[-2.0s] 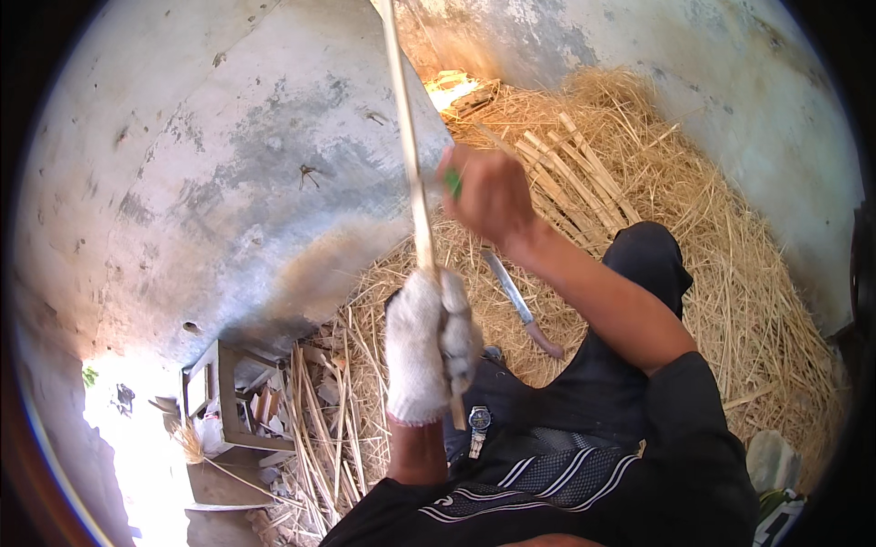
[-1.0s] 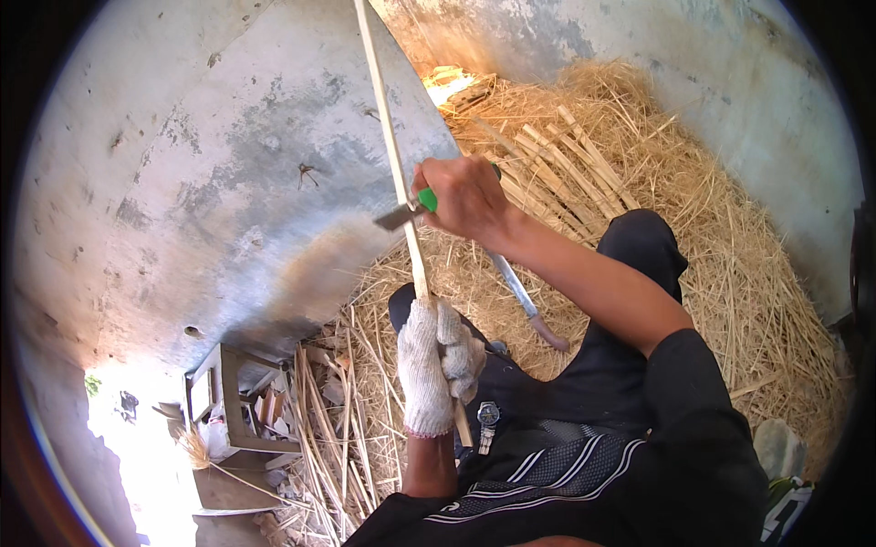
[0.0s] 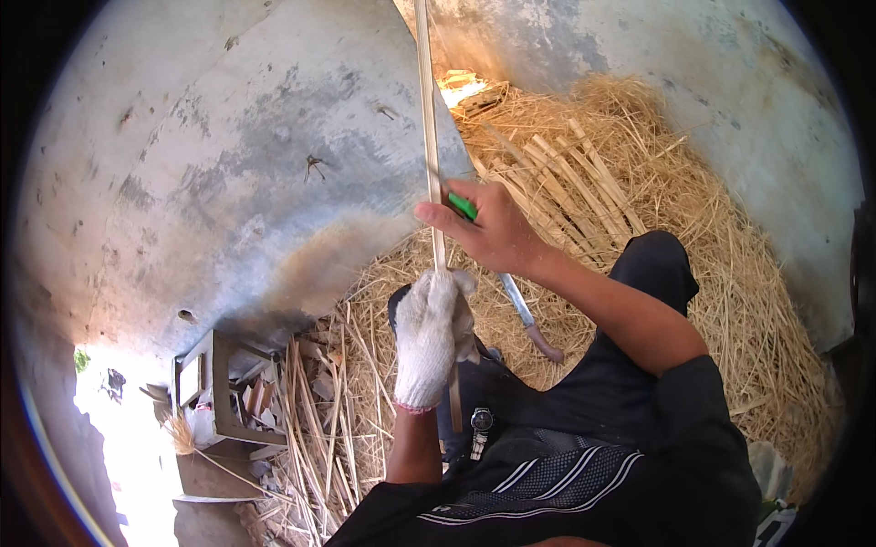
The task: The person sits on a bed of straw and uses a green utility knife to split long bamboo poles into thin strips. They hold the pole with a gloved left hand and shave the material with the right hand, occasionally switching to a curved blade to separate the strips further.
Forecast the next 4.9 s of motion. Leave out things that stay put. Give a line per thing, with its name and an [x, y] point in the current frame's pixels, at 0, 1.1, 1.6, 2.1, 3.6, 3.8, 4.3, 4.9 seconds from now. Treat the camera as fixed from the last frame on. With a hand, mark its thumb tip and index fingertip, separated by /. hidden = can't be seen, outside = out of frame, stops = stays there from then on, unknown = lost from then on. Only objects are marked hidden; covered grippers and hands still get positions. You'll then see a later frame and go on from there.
long bamboo strip: [434, 185] [465, 209] [476, 209] [462, 247] [458, 228] [478, 198] [504, 201] [368, 175]
green utility knife: [461, 205] [489, 106] [512, 97] [493, 109] [470, 122] [492, 114] [532, 79] [475, 130]
left hand: [435, 272]/[464, 291] [451, 309]/[463, 352] [455, 344]/[461, 384] [446, 346]/[468, 368] [392, 258]/[459, 263] [477, 217]/[496, 259] [515, 216]/[510, 243] [370, 148]/[383, 185]
right hand: [421, 213]/[452, 226] [498, 110]/[499, 124] [513, 94]/[523, 102] [467, 117]/[475, 140] [457, 125]/[474, 128] [479, 105]/[494, 111] [510, 78]/[517, 103] [452, 127]/[478, 137]

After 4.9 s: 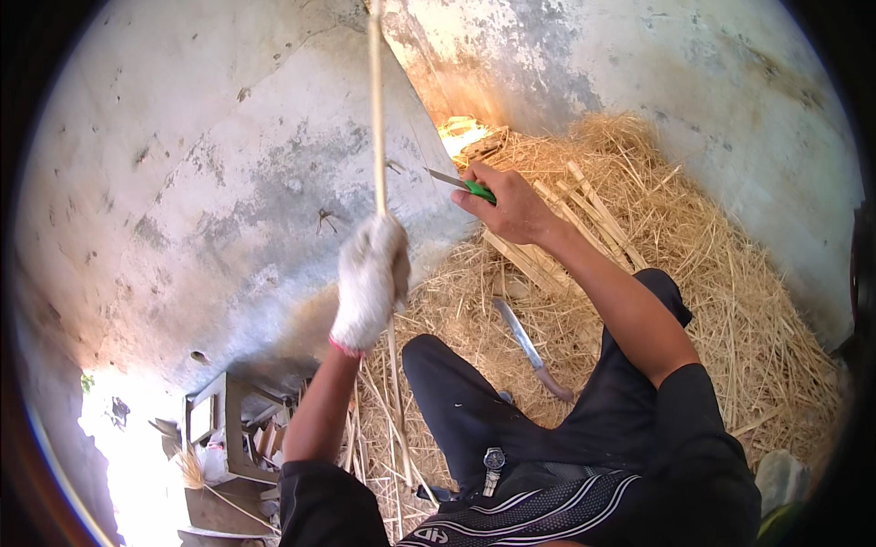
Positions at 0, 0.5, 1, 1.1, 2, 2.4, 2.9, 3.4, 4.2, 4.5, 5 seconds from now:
long bamboo strip: [383, 239] [457, 252] [420, 223] [414, 224] [453, 262] [509, 266] [493, 315] [316, 352] [142, 434] [326, 287] [405, 250]
green utility knife: [478, 190] [500, 180] [515, 192] [497, 205] [502, 212] [519, 164] [507, 169] [565, 311] [533, 327] [523, 404] [526, 404]
left hand: [384, 215]/[397, 248] [455, 271]/[460, 298] [405, 205]/[424, 251] [399, 204]/[416, 250] [444, 243]/[458, 290] [495, 227]/[512, 272] [516, 408]/[484, 366] [315, 335]/[314, 339] [119, 431]/[150, 437] [282, 279]/[312, 304] [456, 241]/[454, 264]
right hand: [457, 190]/[481, 196] [450, 179]/[457, 206] [461, 205]/[456, 227] [448, 213]/[452, 219] [474, 189]/[486, 200] [481, 157]/[493, 167] [493, 174]/[494, 186] [553, 319]/[558, 316] [528, 335]/[534, 329] [513, 387]/[516, 385] [547, 391]/[552, 380]

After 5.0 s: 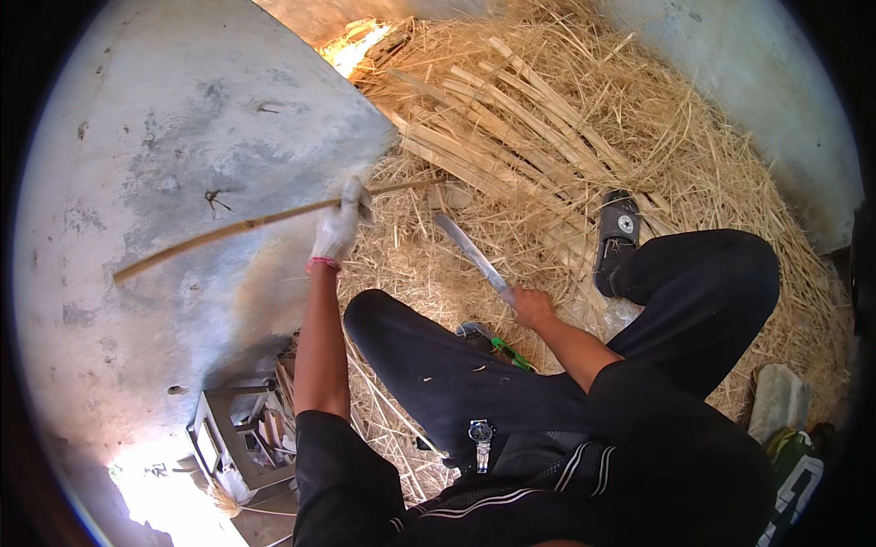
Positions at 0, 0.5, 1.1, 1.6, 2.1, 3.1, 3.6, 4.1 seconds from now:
long bamboo strip: [294, 212] [285, 170] [286, 161] [293, 153] [294, 154] [282, 169] [279, 150] [287, 139]
long machete with curved wooden handle: [490, 273] [425, 290] [387, 278] [419, 237] [432, 225] [449, 225] [460, 218] [422, 221]
left hand: [352, 178]/[361, 204] [348, 149]/[358, 185] [350, 141]/[365, 174] [346, 136]/[359, 168] [351, 135]/[360, 167] [351, 143]/[339, 138] [356, 138]/[350, 143] [340, 126]/[349, 142]
right hand: [518, 309]/[521, 294] [496, 297]/[511, 301] [477, 275]/[490, 285] [466, 247]/[478, 263] [481, 246]/[494, 273] [478, 232]/[495, 260] [485, 232]/[496, 263] [456, 236]/[466, 265]

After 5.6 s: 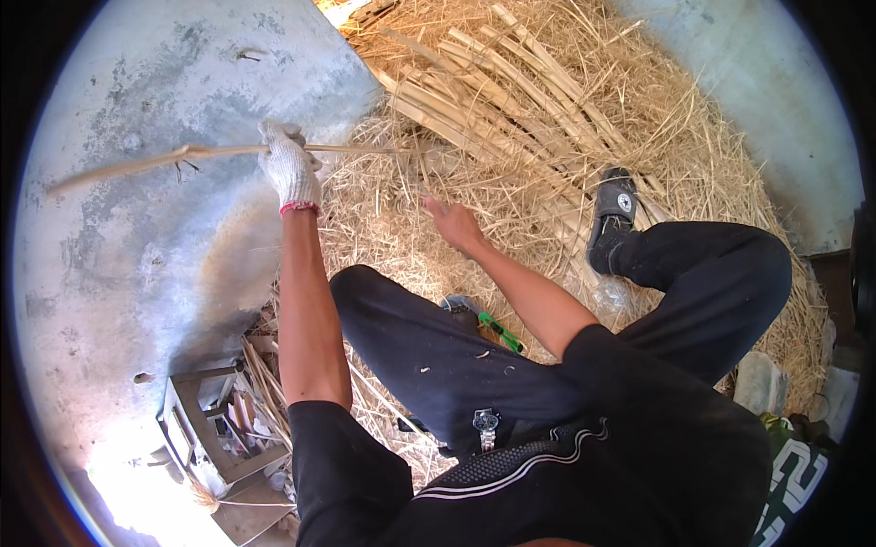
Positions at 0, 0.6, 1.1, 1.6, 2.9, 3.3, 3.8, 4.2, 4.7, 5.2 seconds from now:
long bamboo strip: [246, 149] [247, 99] [262, 111] [270, 106] [261, 175] [274, 151] [265, 123] [253, 164] [255, 154] [267, 126]
long machete with curved wooden handle: [426, 185] [437, 186] [417, 177] [435, 185] [478, 220] [478, 220] [465, 195] [465, 201] [469, 183] [480, 205]
left hand: [266, 121]/[293, 136] [298, 96]/[314, 99] [304, 103]/[307, 110] [298, 99]/[307, 106] [307, 159]/[318, 160] [331, 145]/[339, 148] [320, 122]/[328, 126] [292, 146]/[308, 148] [304, 137]/[318, 141] [311, 115]/[323, 121]
right hand: [430, 194]/[447, 224] [441, 195]/[454, 232] [420, 185]/[432, 217] [437, 195]/[450, 227] [496, 228]/[505, 229] [480, 222]/[491, 226] [469, 220]/[475, 210] [479, 223]/[482, 216] [490, 210]/[492, 206] [506, 231]/[514, 218]

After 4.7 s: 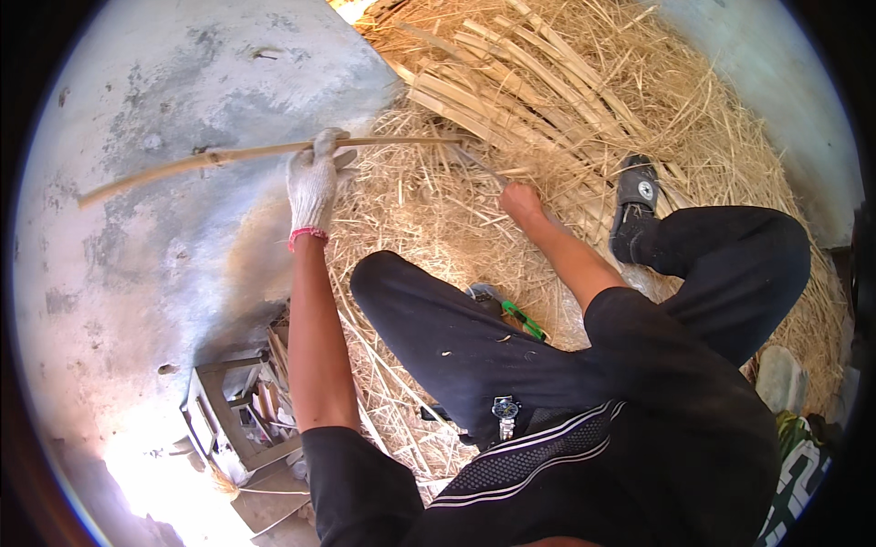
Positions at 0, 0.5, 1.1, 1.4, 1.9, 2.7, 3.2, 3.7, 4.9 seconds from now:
long bamboo strip: [274, 149] [284, 122] [277, 115] [282, 104] [294, 104] [295, 103] [289, 108] [289, 132] [263, 186]
long machete with curved wooden handle: [490, 172] [501, 195] [497, 214] [444, 159] [436, 160] [452, 174] [471, 180] [444, 183] [495, 197]
left hand: [322, 131]/[336, 134] [328, 110]/[340, 115] [312, 107]/[325, 114] [324, 101]/[335, 107] [327, 101]/[336, 106] [326, 98]/[336, 103] [317, 104]/[329, 110] [311, 108]/[324, 134] [238, 168]/[256, 185]
right hand: [512, 199]/[514, 195] [528, 220]/[536, 207] [507, 243]/[511, 245] [462, 208]/[467, 192] [469, 199]/[468, 182] [472, 212]/[478, 210] [478, 215]/[483, 214] [458, 220]/[462, 223] [505, 234]/[510, 232]

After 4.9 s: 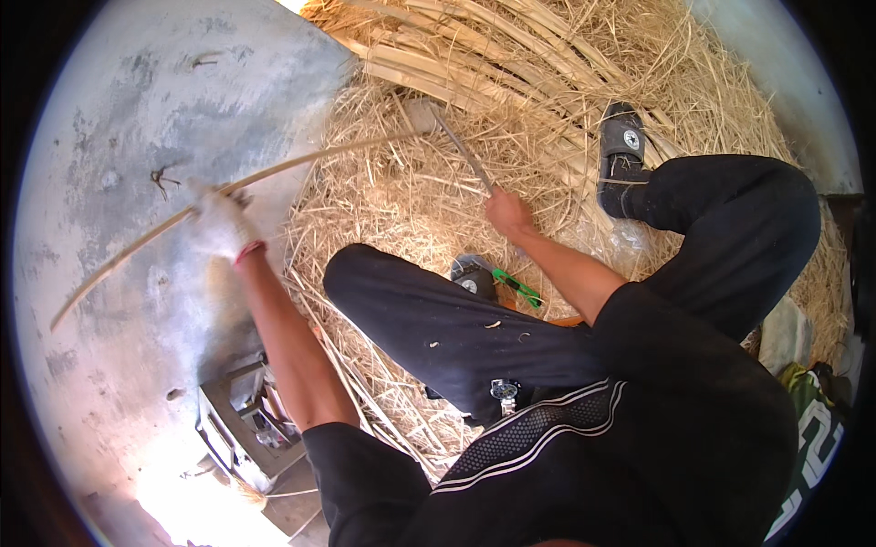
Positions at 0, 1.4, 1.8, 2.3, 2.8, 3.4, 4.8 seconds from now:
long bamboo strip: [223, 191] [315, 338] [307, 382] [347, 413] [415, 451] [405, 446] [416, 429]
green utility knife: [511, 283] hidden [524, 265] [304, 437] outside [347, 316] [363, 403]
long machete with curved wooden handle: [472, 161] [482, 183] stops
left hand: [194, 179]/[216, 191] [328, 350]/[336, 336] [317, 387]/[302, 354] [331, 422]/[384, 458] [413, 466]/[453, 480] [400, 456]/[441, 486] [403, 454]/[451, 464]
right hand: [487, 198]/[493, 196] [495, 275]/[500, 268] [499, 256]/[497, 250] [287, 240]/[320, 249] [386, 359]/[394, 328] [327, 223]/[335, 215] [364, 253]/[392, 238]

